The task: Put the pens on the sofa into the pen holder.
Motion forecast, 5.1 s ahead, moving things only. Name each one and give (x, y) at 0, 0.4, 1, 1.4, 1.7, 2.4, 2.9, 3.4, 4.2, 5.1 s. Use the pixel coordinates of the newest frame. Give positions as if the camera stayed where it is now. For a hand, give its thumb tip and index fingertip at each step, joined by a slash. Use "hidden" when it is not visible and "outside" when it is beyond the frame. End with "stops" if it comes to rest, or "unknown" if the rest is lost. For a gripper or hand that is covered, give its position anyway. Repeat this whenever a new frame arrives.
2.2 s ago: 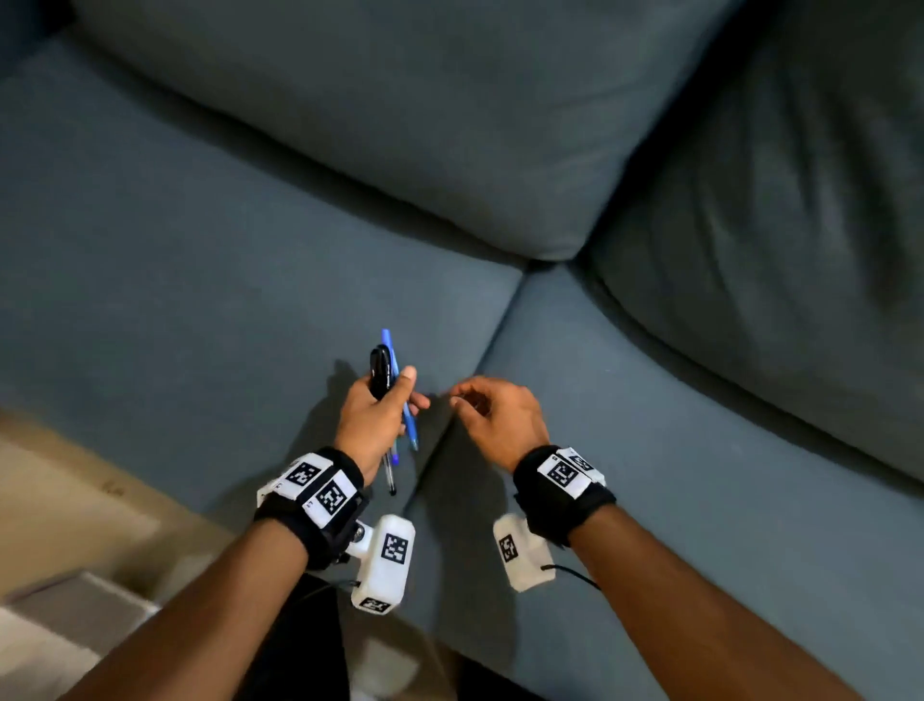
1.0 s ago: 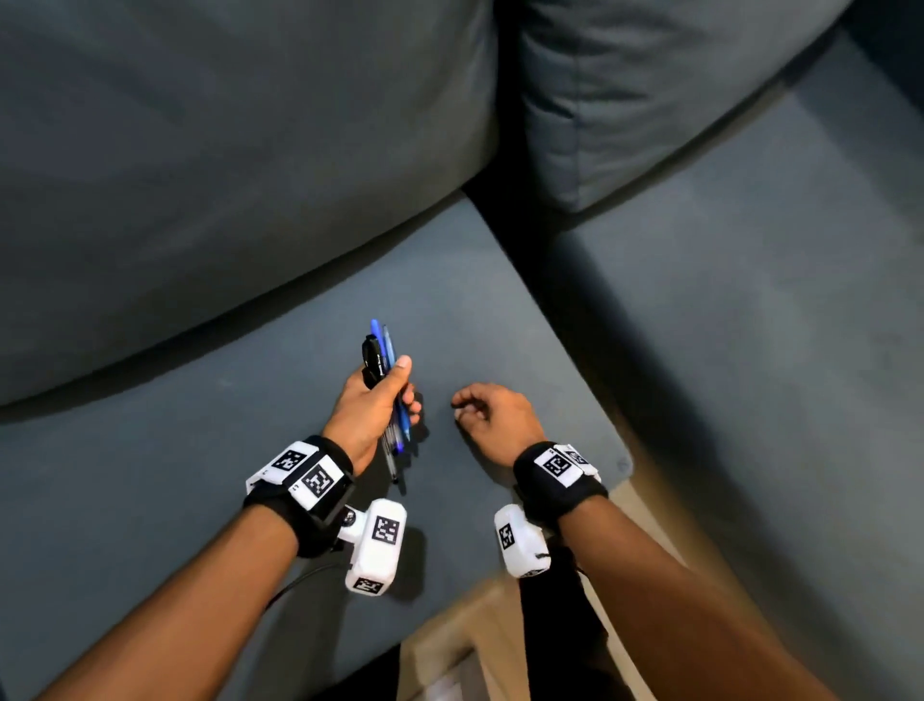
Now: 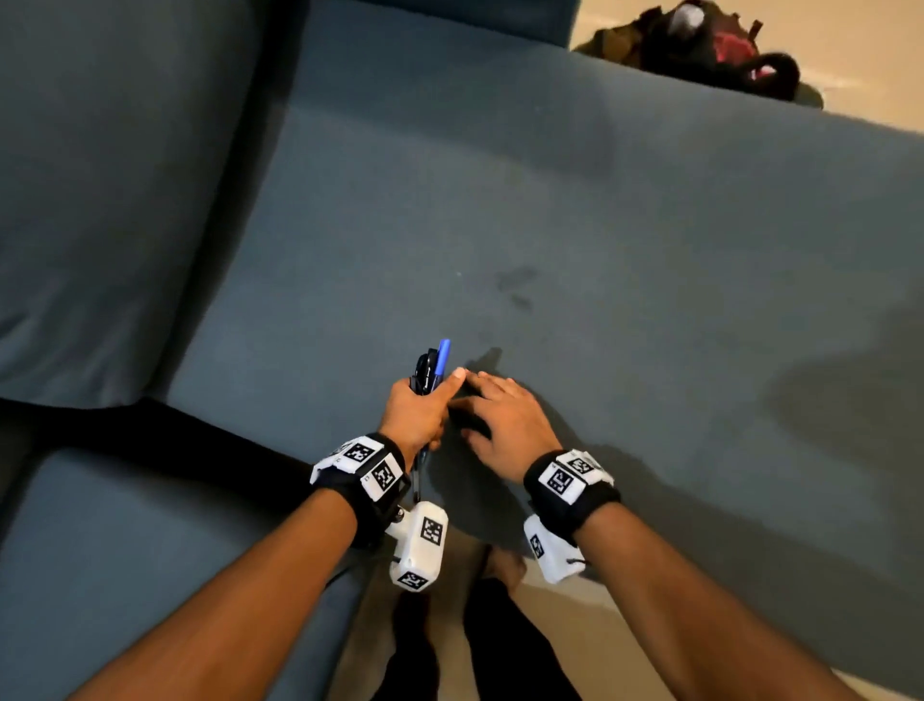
bunch of blue and black pens: (430, 373) (589, 407) (840, 572) outside outside outside outside outside outside outside
left hand: (459, 370)/(438, 394) (618, 423)/(592, 431) (866, 610)/(848, 600) outside outside outside outside outside outside outside
right hand: (467, 436)/(449, 403) (624, 475)/(611, 462) (853, 677)/(863, 667) outside outside outside outside outside outside outside

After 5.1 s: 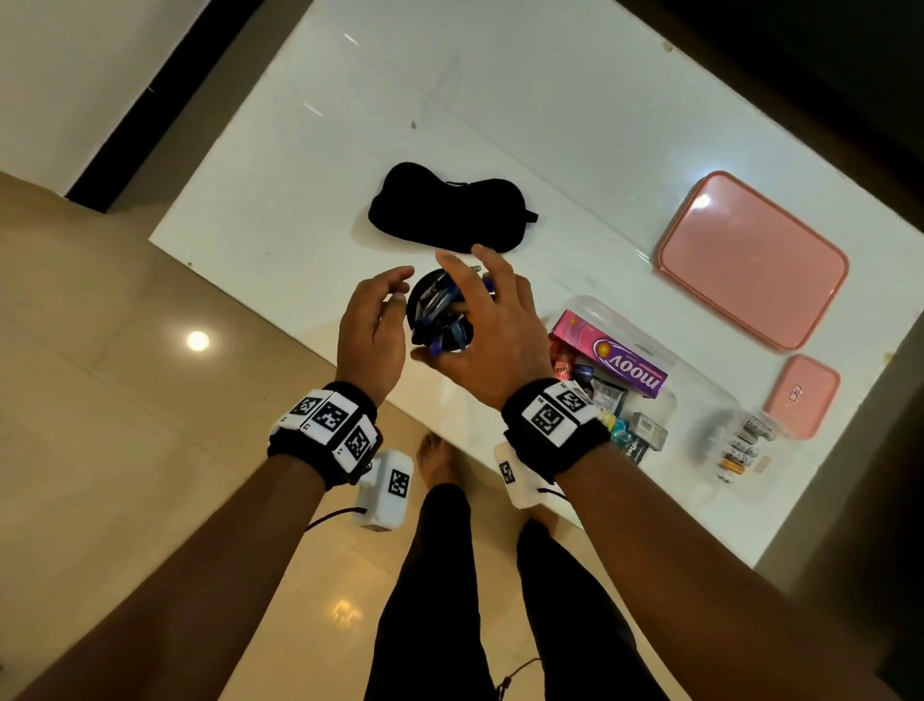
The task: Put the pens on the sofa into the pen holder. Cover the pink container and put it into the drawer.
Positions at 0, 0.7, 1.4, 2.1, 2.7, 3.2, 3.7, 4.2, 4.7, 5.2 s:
bunch of blue and black pens: (442, 306) (440, 302) (446, 302) (469, 294) stops
small pink lid: (801, 396) (801, 396) (801, 396) (801, 396) (802, 392) (852, 410) (760, 451) (745, 451) stops
left hand: (394, 298)/(413, 272) (411, 297)/(418, 273) (416, 291)/(424, 271) (502, 413)/(494, 426) (707, 482)/(698, 488) (760, 502)/(743, 440) (760, 441)/(751, 413) (728, 432)/(742, 407) (724, 456)/(742, 400) (731, 453)/(752, 400)
right hand: (419, 354)/(446, 261) (422, 299)/(440, 284) (429, 324)/(442, 284) (715, 384)/(719, 376) (790, 398)/(831, 393) (830, 415)/(892, 400) (749, 454)/(792, 441) (737, 482)/(771, 445) (748, 483)/(807, 441) (757, 475)/(809, 419)

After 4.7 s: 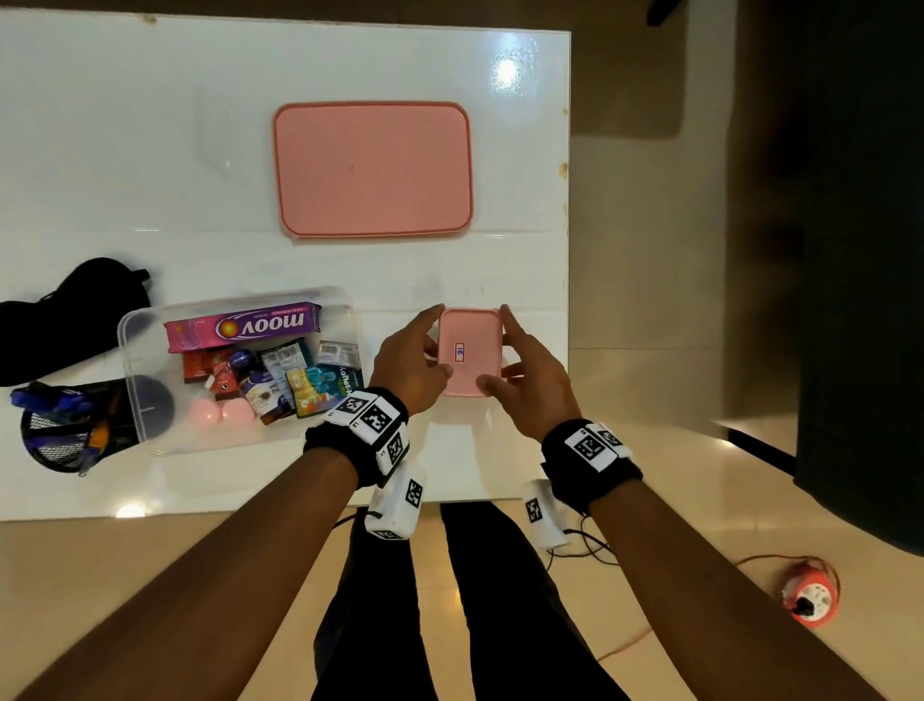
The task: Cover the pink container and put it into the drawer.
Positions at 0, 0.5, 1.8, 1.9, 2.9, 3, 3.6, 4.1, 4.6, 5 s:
small pink lid: (471, 351) (467, 347) (462, 365) (443, 372) (270, 365) (270, 365) hidden hidden hidden hidden
small clear battery box: hidden hidden (463, 372) (444, 378) (274, 384) (274, 384) hidden hidden hidden hidden
large pink lid: (372, 169) (372, 169) (390, 191) (396, 192) (321, 235) (272, 258) (273, 360) (281, 354) stops
large clear container of medicines: (243, 367) (243, 367) (243, 367) (243, 367) (243, 367) (243, 367) (265, 387) (274, 382) hidden hidden
left hand: (448, 370)/(440, 308) (447, 366)/(446, 302) (431, 373)/(439, 323) (412, 384)/(415, 332) (195, 430)/(165, 421) (180, 444)/(142, 434) (180, 425)/(152, 401) (189, 428)/(175, 408) (201, 427)/(150, 372) (212, 339)/(139, 314)
right hand: (482, 381)/(510, 307) (487, 367)/(502, 286) (443, 260)/(443, 148) (447, 262)/(455, 151) (415, 278)/(413, 258) (392, 307)/(359, 279) (340, 435)/(300, 411) (303, 436)/(280, 387) (278, 401)/(276, 323) (277, 403)/(274, 324)

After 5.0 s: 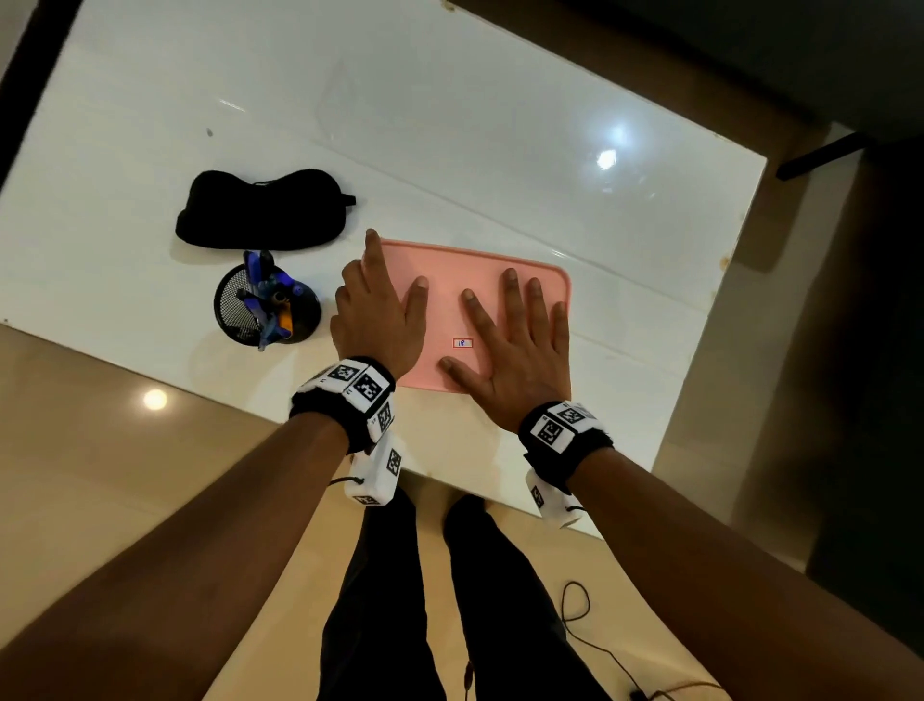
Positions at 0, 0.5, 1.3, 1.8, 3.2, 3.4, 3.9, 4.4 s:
large pink lid: (462, 315) (461, 317) (463, 320) (459, 319) (186, 567) (162, 548) (237, 480) (223, 444)
large clear container of medicines: hidden hidden hidden hidden (186, 577) (162, 558) (243, 482) (230, 441)
left hand: (420, 281)/(367, 234) (421, 280)/(369, 243) (424, 279)/(370, 241) (418, 275)/(362, 250) (95, 526)/(115, 499) (83, 510)/(96, 484) (191, 461)/(197, 438) (184, 429)/(208, 395)
right hand: (450, 358)/(474, 290) (450, 358)/(474, 293) (501, 304)/(553, 265) (497, 305)/(554, 262) (253, 588)/(302, 555) (226, 565)/(269, 537) (277, 499)/(311, 472) (263, 481)/(288, 441)

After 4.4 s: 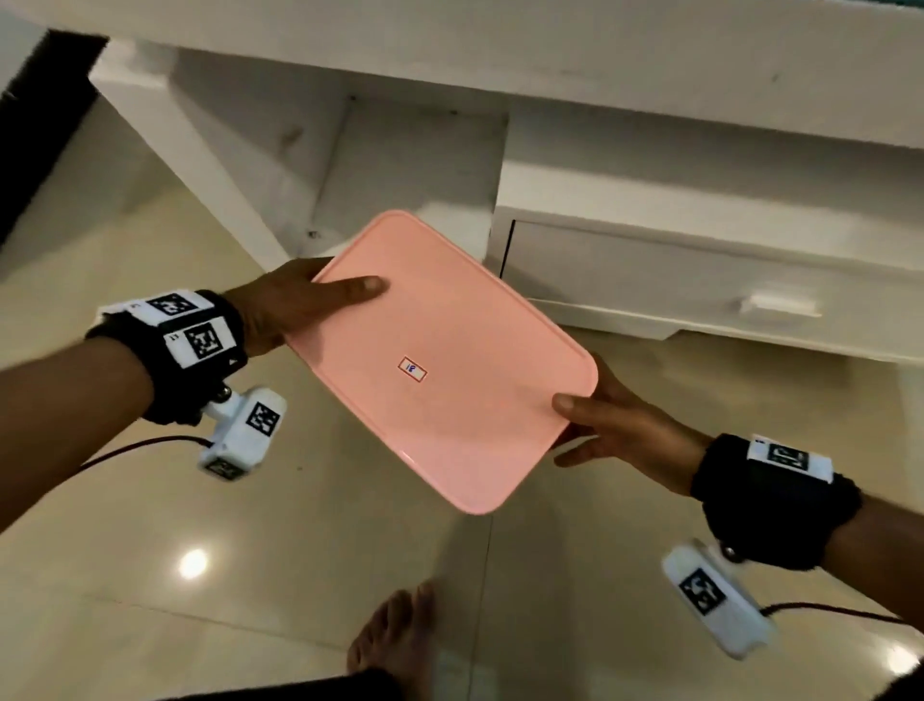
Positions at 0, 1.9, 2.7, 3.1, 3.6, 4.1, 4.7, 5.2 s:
large pink lid: (440, 358) outside (778, 272) (732, 313) (757, 382) (724, 401) (705, 407) (733, 402)
large clear container of medicines: (440, 370) outside (743, 380) (705, 416) (703, 469) (712, 468) hidden hidden
white drawer: (751, 296) (842, 456) outside stops
left hand: (385, 288)/(383, 292) (797, 207)/(727, 294) (659, 237)/(629, 303) (646, 272)/(601, 319) (670, 344)/(618, 369) (614, 386)/(594, 373) (608, 420)/(622, 312) (658, 340)/(659, 287)
right hand: (558, 410)/(552, 349) (816, 546)/(850, 505) (890, 470)/(890, 449) (923, 472)/outside (817, 465)/(771, 356) (791, 411)/(786, 295) (780, 401)/(785, 329) (840, 374)/(874, 309)

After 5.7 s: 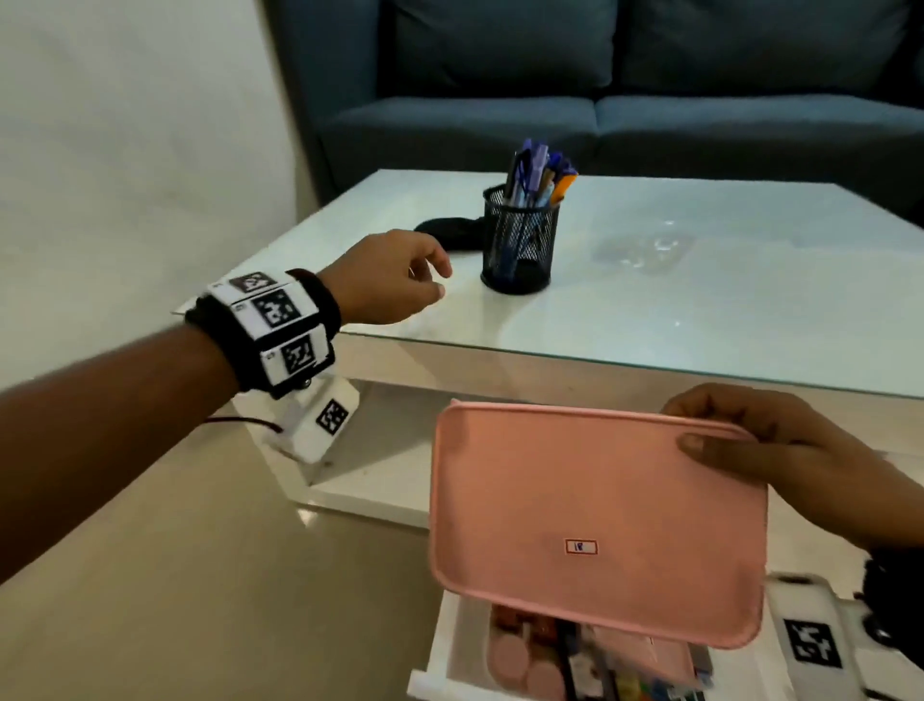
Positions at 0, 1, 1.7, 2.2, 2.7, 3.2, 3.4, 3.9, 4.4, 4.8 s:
large pink lid: (598, 520) (630, 477) (718, 495) (724, 529) (735, 526) (712, 528) (707, 530) (692, 522) (682, 517) (629, 608)
black eye mask: (453, 233) (392, 263) (558, 547) (570, 622) (562, 599) (560, 608) (565, 638) (555, 612) (544, 619) (544, 619)
left hand: (443, 287)/(448, 278) (345, 275)/(366, 267) (565, 624)/(601, 634) (567, 627)/(569, 636) (544, 634)/(578, 543) (573, 662)/(559, 639) (566, 637)/(556, 644) (586, 686)/(580, 646) (503, 556)/(522, 570) (510, 571)/(520, 513)
right hand: (686, 444)/(665, 440) (715, 419)/(691, 409) (807, 436)/(802, 436) (804, 468)/(793, 466) (814, 469)/(804, 467) (782, 466)/(768, 462) (775, 470)/(759, 466) (761, 467)/(750, 462) (770, 473)/(754, 466) (698, 540)/(673, 531)

